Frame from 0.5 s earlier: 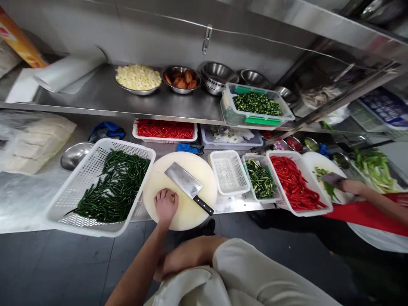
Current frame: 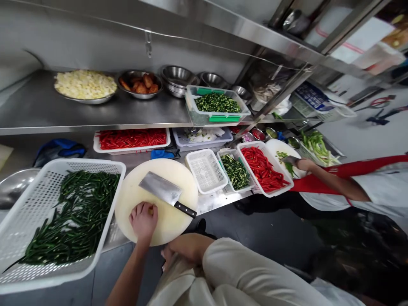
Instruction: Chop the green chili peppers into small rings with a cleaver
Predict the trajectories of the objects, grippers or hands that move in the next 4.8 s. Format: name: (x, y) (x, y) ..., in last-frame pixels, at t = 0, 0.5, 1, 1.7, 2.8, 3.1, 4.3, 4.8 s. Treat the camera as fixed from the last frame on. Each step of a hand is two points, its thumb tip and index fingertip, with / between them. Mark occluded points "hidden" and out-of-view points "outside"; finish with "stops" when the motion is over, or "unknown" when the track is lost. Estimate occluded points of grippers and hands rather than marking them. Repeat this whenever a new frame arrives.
clear plastic container with green clips: hidden outside hidden hidden (315, 162) (287, 162) hidden hidden
left hand: (152, 206)/(151, 207) (157, 197)/(155, 200) (250, 174)/(247, 166) (249, 175)/(246, 165) (274, 165)/(267, 161) (253, 181)/(248, 177) (105, 190)/(114, 193) outside

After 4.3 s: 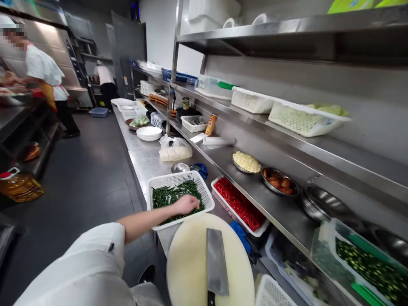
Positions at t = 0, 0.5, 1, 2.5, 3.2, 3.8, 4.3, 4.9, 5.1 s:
folded white paper towels: (198, 138) (198, 134) (225, 202) outside outside outside outside hidden hidden
left hand: (202, 202)/(202, 208) (196, 143)/(193, 140) (203, 207)/(200, 206) outside outside outside outside outside outside

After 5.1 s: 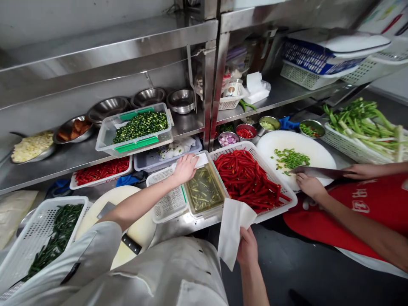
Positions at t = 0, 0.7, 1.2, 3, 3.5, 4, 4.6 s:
folded white paper towels: (233, 229) (212, 220) (214, 220) (214, 220) (214, 219) (216, 223) (230, 217)
white paper towel sheet: (196, 162) (206, 169) hidden (214, 190) (197, 207) (195, 182) hidden
left hand: (195, 169)/(198, 160) (204, 178)/(205, 169) unknown
right hand: (235, 225)/(235, 216) (214, 206)/(214, 204) (215, 206)/(214, 205) (215, 208)/(215, 205) (215, 210)/(215, 205) (217, 210)/(216, 205) (235, 205)/(230, 204)

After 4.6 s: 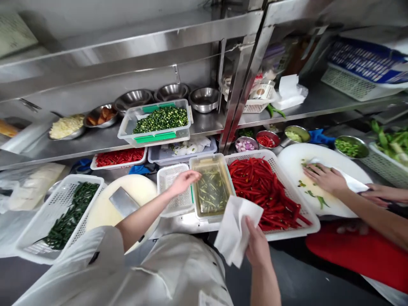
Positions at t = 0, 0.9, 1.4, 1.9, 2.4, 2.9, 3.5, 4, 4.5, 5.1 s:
folded white paper towels: (237, 229) (210, 194) (244, 186) (251, 216) (238, 209) (245, 202) (276, 221) (262, 215) (239, 200) (211, 189)
white paper towel sheet: hidden hidden hidden hidden hidden hidden (222, 197) (218, 186) (218, 186) hidden
left hand: (198, 176)/(200, 176) (194, 182)/(195, 179) (198, 170)/(196, 167) (205, 190)/(217, 181) (232, 200)/(227, 197) (200, 186)/(201, 184) (210, 195)/(214, 188) (233, 206)/(232, 194) (222, 191)/(218, 179) (207, 167)/(213, 163)
right hand: (245, 217)/(239, 214) (221, 197)/(221, 189) (244, 187)/(248, 182) (250, 215)/(254, 208) (241, 209)/(243, 199) (256, 206)/(260, 199) (279, 223)/(283, 218) (267, 216)/(270, 209) (252, 203)/(250, 198) (218, 206)/(219, 208)

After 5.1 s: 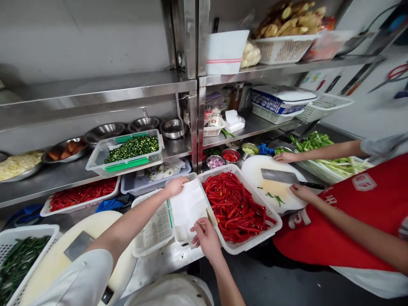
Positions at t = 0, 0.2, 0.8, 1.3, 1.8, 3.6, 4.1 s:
black-handled cleaver: (82, 249) (82, 249) (82, 249) (82, 249) (82, 249) (31, 305) (35, 273)
handful of green chili peppers: hidden hidden hidden hidden hidden (15, 296) (50, 266)
left hand: (183, 187)/(188, 182) (187, 191)/(191, 185) (189, 219)/(200, 201) (190, 221)/(199, 197) (154, 218)/(156, 217) (14, 304)/(23, 286) (45, 274)/(55, 257)
right hand: (194, 222)/(197, 225) (214, 236)/(215, 243) (200, 226)/(203, 234) (202, 228)/(204, 232) (197, 247)/(195, 254) outside/(103, 294) (91, 278)/(99, 276)

